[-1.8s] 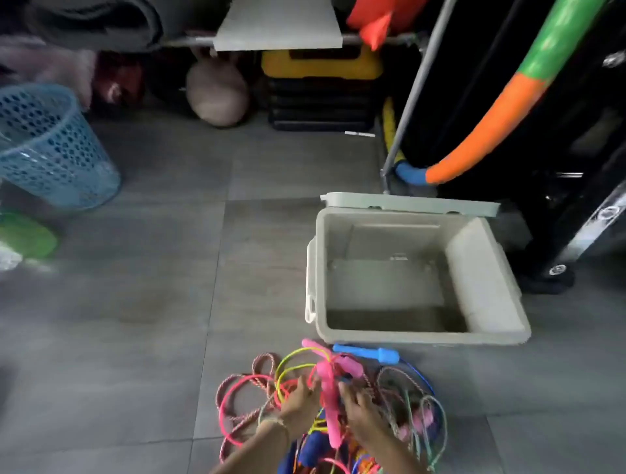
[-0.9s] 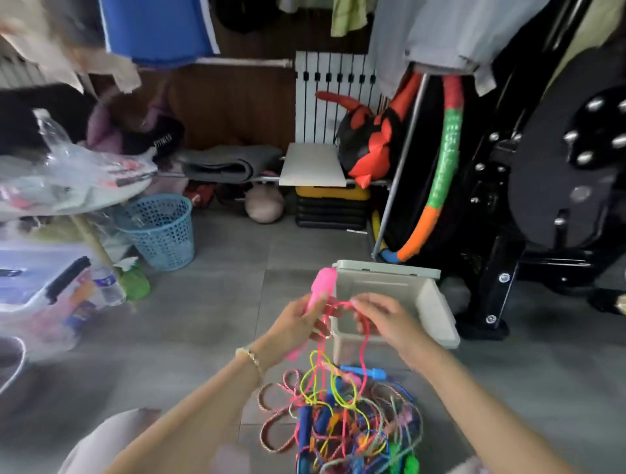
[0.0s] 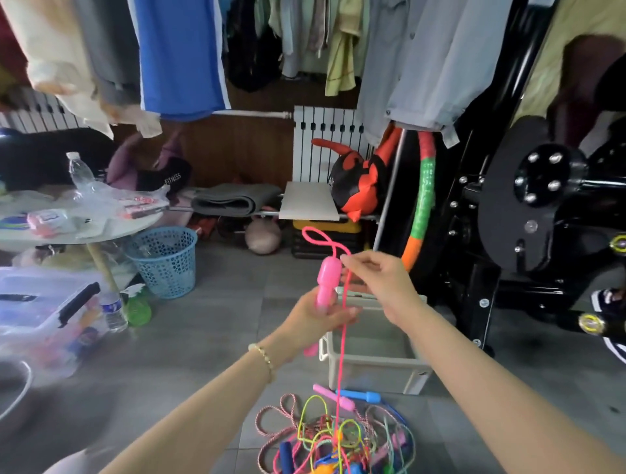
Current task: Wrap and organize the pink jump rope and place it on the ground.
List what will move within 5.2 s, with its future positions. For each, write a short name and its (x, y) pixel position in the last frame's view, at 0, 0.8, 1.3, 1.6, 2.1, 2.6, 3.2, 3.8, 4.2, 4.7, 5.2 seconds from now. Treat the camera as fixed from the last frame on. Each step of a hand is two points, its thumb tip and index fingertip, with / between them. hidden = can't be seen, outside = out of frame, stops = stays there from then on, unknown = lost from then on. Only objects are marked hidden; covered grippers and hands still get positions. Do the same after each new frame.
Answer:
pink jump rope: (328, 288) (330, 294) (303, 256) (331, 307) (304, 264) (313, 258) (322, 301) (304, 263) (313, 280) (317, 315) (305, 304)
tangled bunch of multicolored jump ropes: (335, 440) (335, 440) (335, 440) (335, 440) (335, 440) (335, 440) (335, 440) (335, 440) (335, 440) (328, 421) (329, 427)
left hand: (357, 314)/(342, 308) (350, 319)/(337, 319) (323, 249)/(325, 259) (349, 330)/(334, 329) (324, 258)/(328, 269) (340, 265)/(321, 268) (346, 324)/(326, 321) (326, 256)/(327, 264) (341, 297)/(317, 291) (345, 323)/(330, 335) (334, 311)/(313, 310)
right hand: (342, 259)/(341, 263) (351, 257)/(351, 263) (336, 310)/(330, 309) (352, 262)/(347, 266) (341, 292)/(332, 290) (352, 271)/(330, 278) (343, 269)/(341, 267) (337, 298)/(334, 294) (357, 272)/(337, 276) (346, 268)/(343, 267) (316, 347)/(326, 355)

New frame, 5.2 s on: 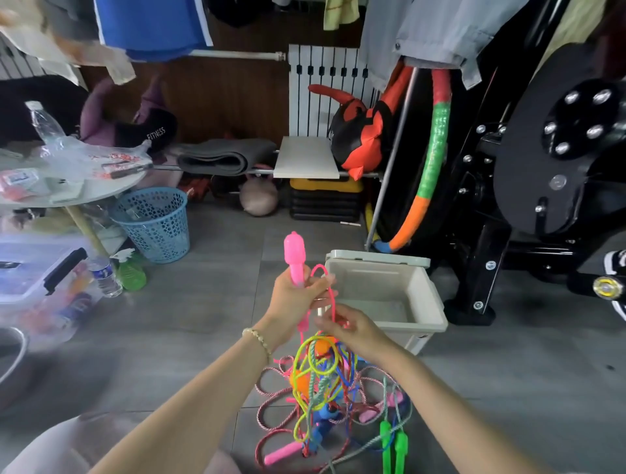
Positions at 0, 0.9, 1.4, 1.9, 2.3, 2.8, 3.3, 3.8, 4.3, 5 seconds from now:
pink jump rope: (297, 274) (328, 314) (318, 312) (316, 316) (315, 317) (312, 316) (324, 299) (302, 269) (302, 205) (318, 256)
tangled bunch of multicolored jump ropes: (328, 386) (342, 383) (344, 384) (330, 391) (322, 394) (324, 391) (339, 400) (334, 412) (327, 438) (327, 438)
left hand: (330, 281)/(306, 281) (343, 305)/(344, 329) (337, 316)/(332, 337) (357, 331)/(338, 338) (343, 302)/(337, 340) (333, 303)/(330, 339) (338, 298)/(348, 310) (334, 276)/(309, 279) (338, 198)/(315, 208) (340, 243)/(345, 252)
right hand: (309, 321)/(321, 328) (345, 311)/(375, 304) (350, 291)/(382, 299) (350, 292)/(345, 295) (324, 334)/(332, 310) (352, 298)/(346, 318) (372, 273)/(356, 287) (373, 281)/(368, 287) (357, 260)/(349, 264) (371, 165)/(363, 184)

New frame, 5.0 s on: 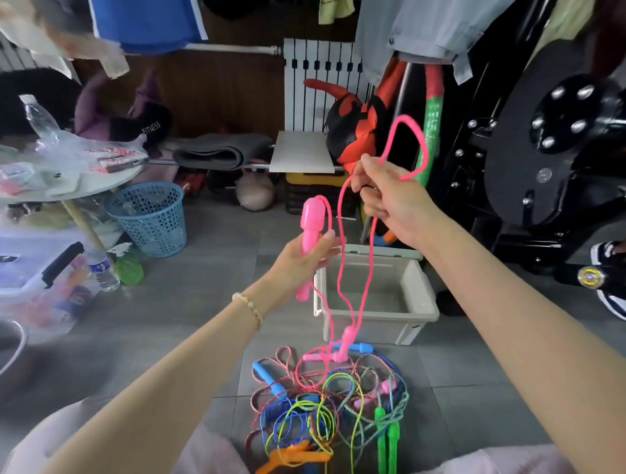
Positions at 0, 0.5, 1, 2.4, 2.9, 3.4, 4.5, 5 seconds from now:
pink jump rope: (313, 244) (298, 225) (322, 234) (304, 232) (312, 285) (330, 297) (341, 272) (344, 267)
left hand: (334, 232)/(339, 241) (317, 204)/(321, 216) (348, 226)/(346, 239) (337, 236)/(312, 234) (314, 262)/(328, 274) (348, 296)/(351, 301) (351, 279)/(360, 275) (354, 281)/(342, 266)
right hand: (363, 157)/(355, 175) (360, 210)/(352, 196) (363, 197)/(351, 203) (343, 235)/(323, 244) (350, 230)/(336, 234) (369, 205)/(349, 210) (329, 249)/(333, 211) (334, 244)/(340, 215)

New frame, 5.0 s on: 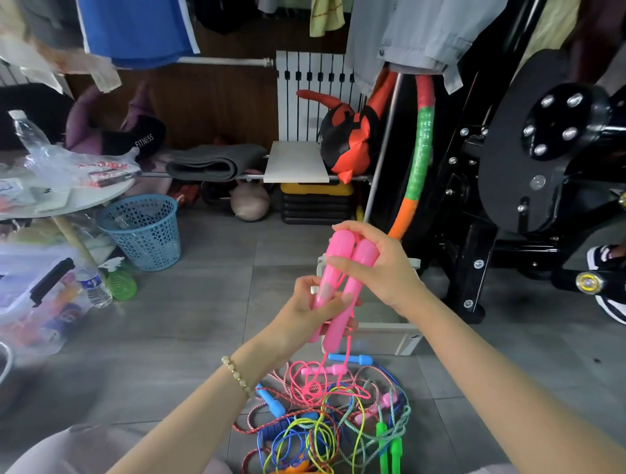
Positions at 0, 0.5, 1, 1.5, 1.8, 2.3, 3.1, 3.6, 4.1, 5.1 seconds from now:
pink jump rope: (339, 283) (328, 286) (327, 288) (318, 270) (308, 268) (293, 245) (350, 303) (337, 290) (323, 290) (293, 279)
left hand: (350, 297)/(337, 282) (349, 298)/(351, 290) (346, 308)/(350, 310) (332, 277)/(343, 285) (321, 269)/(333, 274) (304, 246)/(309, 260) (355, 315)/(333, 323) (343, 286)/(330, 323) (329, 285)/(316, 321) (302, 268)/(299, 299)
right hand: (328, 260)/(333, 229) (313, 268)/(319, 233) (312, 268)/(319, 234) (335, 269)/(302, 280) (338, 278)/(319, 297) (330, 273)/(338, 279) (327, 279)/(358, 287) (376, 224)/(320, 263) (315, 309)/(309, 287) (313, 300)/(314, 316)

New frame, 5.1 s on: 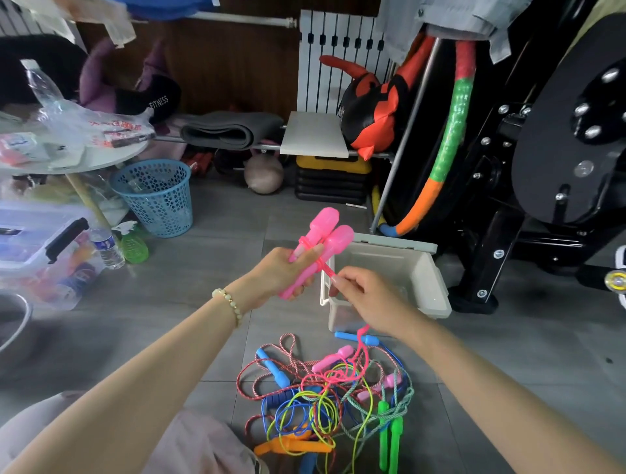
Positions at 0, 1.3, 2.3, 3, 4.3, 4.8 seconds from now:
pink jump rope: (313, 253) (345, 285) (331, 270) (309, 261) (345, 317) (329, 277)
left hand: (323, 243)/(317, 275) (351, 291)/(324, 297) (340, 266)/(317, 291) (317, 250)/(301, 281) (350, 321)/(308, 320) (338, 268)/(320, 308)
right hand: (333, 276)/(333, 293) (340, 261)/(346, 260) (380, 220)/(325, 246) (333, 287)/(333, 286) (319, 292)/(328, 285) (355, 254)/(316, 251)

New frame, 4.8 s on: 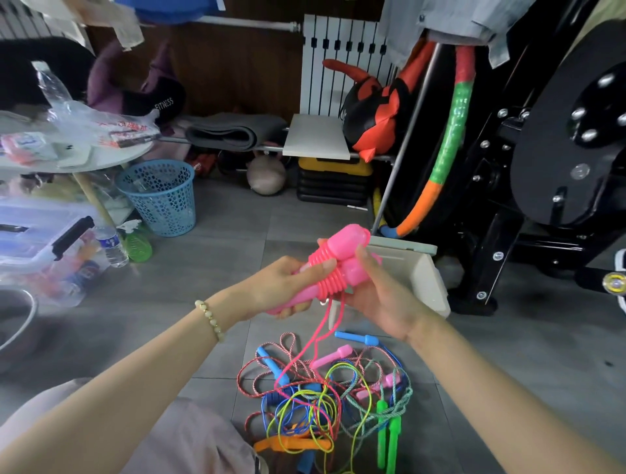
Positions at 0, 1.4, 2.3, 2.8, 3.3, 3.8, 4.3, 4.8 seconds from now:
pink jump rope: (328, 272) (320, 261) (344, 285) (344, 303) (324, 282) (313, 256) (317, 273) (335, 291)
left hand: (336, 262)/(319, 302) (323, 278)/(324, 280) (352, 295)/(327, 297) (350, 307)/(306, 313) (323, 284)/(316, 286) (307, 249)/(316, 238) (321, 265)/(322, 263) (341, 304)/(322, 303)
right hand: (352, 249)/(316, 247) (324, 278)/(322, 274) (330, 286)/(338, 269) (317, 292)/(346, 276) (343, 231)/(309, 260) (323, 273)/(311, 276) (322, 278)/(321, 273) (326, 292)/(333, 267)

